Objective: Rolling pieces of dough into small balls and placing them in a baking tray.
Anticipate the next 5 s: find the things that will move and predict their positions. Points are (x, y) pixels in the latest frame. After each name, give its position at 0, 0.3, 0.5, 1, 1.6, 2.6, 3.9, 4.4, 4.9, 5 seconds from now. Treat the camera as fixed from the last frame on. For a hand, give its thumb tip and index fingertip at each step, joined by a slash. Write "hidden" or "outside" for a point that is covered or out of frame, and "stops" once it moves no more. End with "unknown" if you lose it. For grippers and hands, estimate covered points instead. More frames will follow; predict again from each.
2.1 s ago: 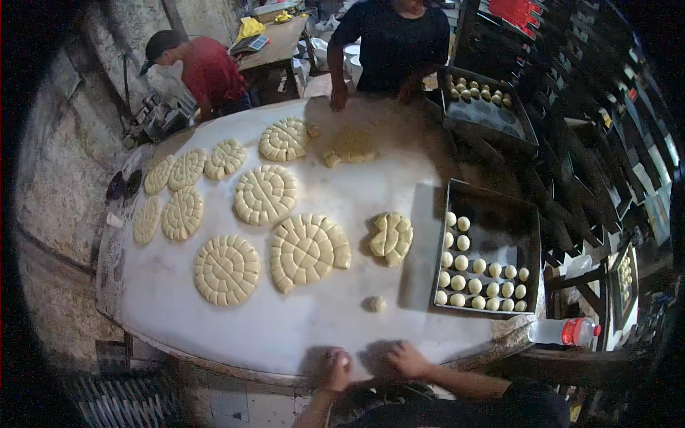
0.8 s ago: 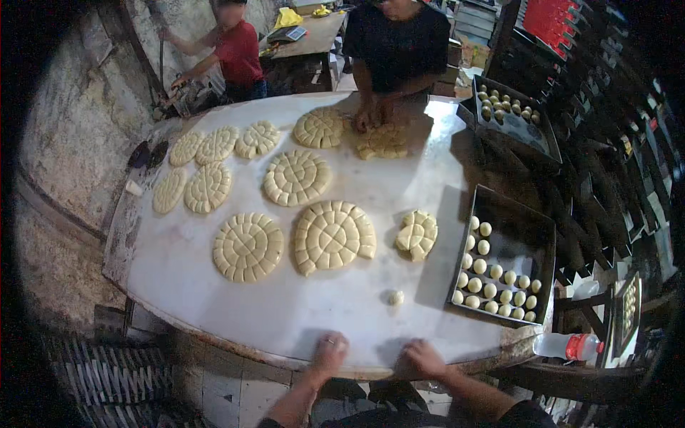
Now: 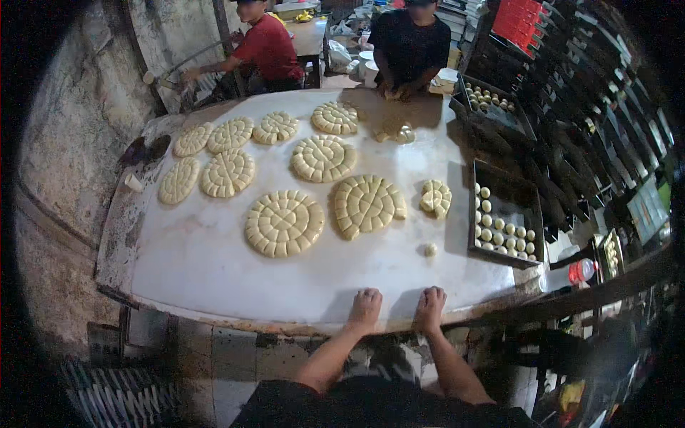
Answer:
small dough ball: hidden (421, 289) (374, 293) (437, 282) (493, 201) stops
small dough ball: (374, 297) (372, 293) (370, 303) (431, 301) hidden (497, 209) stops
small dough ball: hidden hidden hidden hidden hidden hidden (345, 296) (361, 301) (378, 305) (381, 306)
left hand: (379, 297)/(379, 292) (373, 297)/(369, 284) (352, 298)/(344, 283) (335, 301)/(329, 288) (484, 218)/(481, 205) (347, 321)/(344, 320) (350, 300)/(344, 302) (410, 303)/(405, 299) (412, 298)/(412, 293) (393, 296)/(393, 293)
right hand: (422, 292)/(424, 290) (415, 292)/(416, 283) (373, 305)/(375, 293) (436, 285)/(432, 286) (493, 208)/(498, 208) (429, 198)/(434, 204) (478, 297)/(476, 297) (427, 313)/(424, 301) (432, 313)/(425, 300) (443, 308)/(438, 296)

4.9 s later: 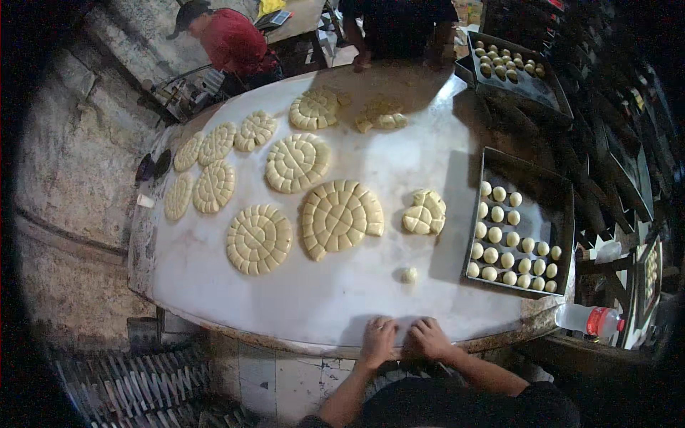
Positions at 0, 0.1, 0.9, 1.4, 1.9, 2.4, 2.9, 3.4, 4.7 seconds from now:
small dough ball: hidden hidden hidden hidden hidden (520, 231) (531, 206) stops
small dough ball: (353, 324) (356, 325) (355, 334) hidden hidden hidden (527, 224) stops
left hand: (390, 321)/(391, 316) (370, 317)/(370, 313) (364, 327)/(360, 323) (356, 324)/(356, 317) (334, 322)/(336, 314) (359, 293)/(357, 287) (384, 280)/(380, 269) (406, 249)/(415, 225) (343, 331)/(343, 332)
right hand: (417, 334)/(412, 320) (432, 330)/(428, 316) (411, 335)/(410, 325) (406, 324)/(411, 318) (349, 328)/(352, 316) (513, 236)/(521, 236) (486, 216)/(492, 210) (423, 258)/(430, 256) (380, 339)/(388, 341)

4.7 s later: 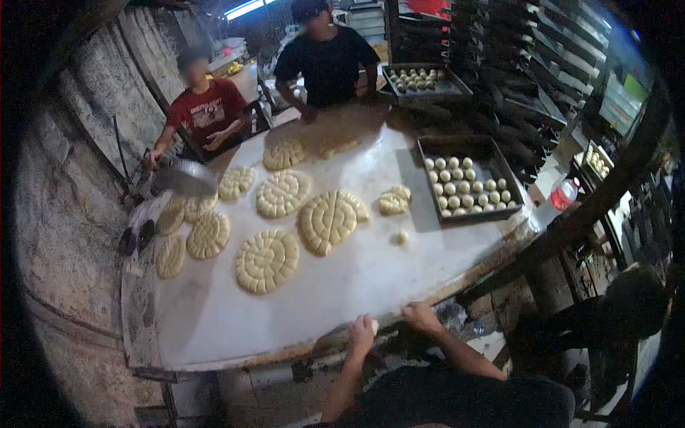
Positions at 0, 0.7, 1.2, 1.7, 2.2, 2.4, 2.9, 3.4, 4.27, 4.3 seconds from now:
small dough ball: hidden hidden hidden hidden hidden hidden hidden (390, 272) (478, 166) (477, 166)
small dough ball: (374, 325) hidden hidden hidden hidden hidden (364, 303) (395, 289) hidden hidden
left hand: (368, 316)/(368, 322) (398, 297)/(392, 294) (394, 296)/(390, 294) (384, 290)/(382, 288) (363, 289)/(360, 289) (378, 291)/(374, 289) (369, 301)/(358, 292) (351, 296)/(347, 293) (470, 195)/(470, 184) (471, 195)/(469, 184)
right hand: (403, 306)/(410, 308) (440, 303)/(428, 293) (445, 289)/(434, 286) (443, 294)/(434, 287) (437, 276)/(435, 268) (420, 271)/(421, 262) (398, 288)/(396, 282) (392, 275)/(390, 272) (480, 175)/(479, 174) (481, 176)/(479, 174)

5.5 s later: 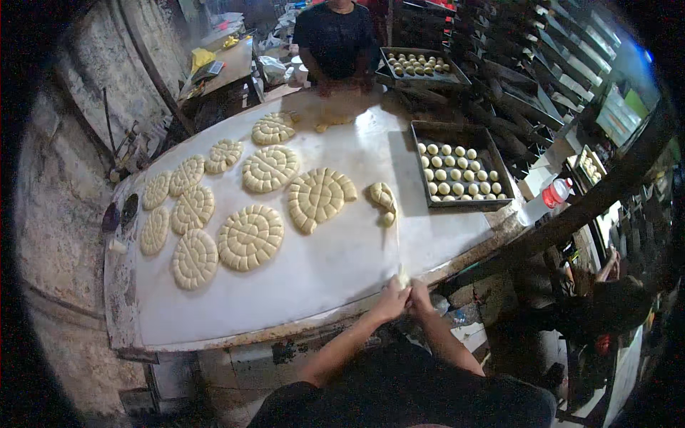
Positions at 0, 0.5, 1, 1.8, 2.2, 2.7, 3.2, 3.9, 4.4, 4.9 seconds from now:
small dough ball: hidden hidden (430, 277) hidden hidden hidden hidden (382, 256) (485, 152) (484, 150)
small dough ball: hidden hidden (383, 291) (368, 298) (379, 293) (344, 279) (362, 277) (387, 273) hidden hidden
left hand: (406, 287)/(398, 281) (362, 287)/(359, 285) (374, 280)/(372, 286) (371, 286)/(365, 284) (380, 282)/(378, 275) (362, 275)/(358, 270) (361, 285)/(357, 275) (336, 279)/(330, 274) (461, 184)/(459, 178) (469, 175)/(468, 163)
right hand: (410, 278)/(401, 288) (367, 281)/(370, 286) (438, 257)/(434, 270) (430, 272)/(419, 264) (422, 280)/(413, 273) (426, 267)/(423, 256) (411, 273)/(407, 262) (383, 259)/(383, 257) (484, 160)/(489, 157) (485, 166)/(483, 156)

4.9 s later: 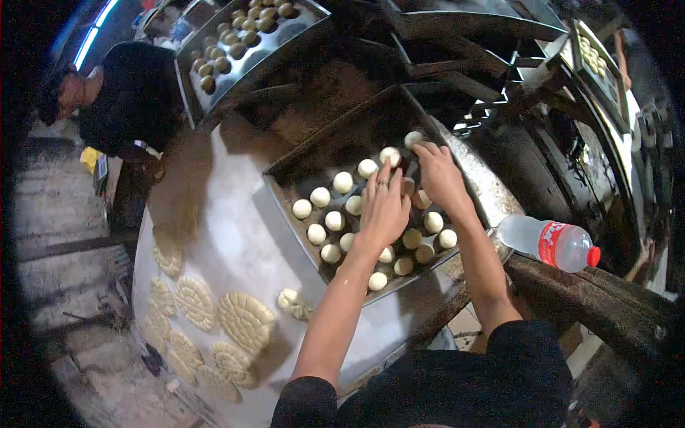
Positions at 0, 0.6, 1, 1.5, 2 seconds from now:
scored dough clump: (291, 302) (294, 303) (267, 376) (310, 402) (360, 377)
left hand: (402, 199)/(393, 173) (321, 362)/(315, 359) (295, 378)/(297, 357) (304, 393)/(307, 385) (269, 363)/(278, 357)
right hand: (425, 166)/(416, 145) (301, 291)/(304, 280) (265, 359)/(269, 349) (313, 383)/(316, 368) (337, 362)/(341, 353)

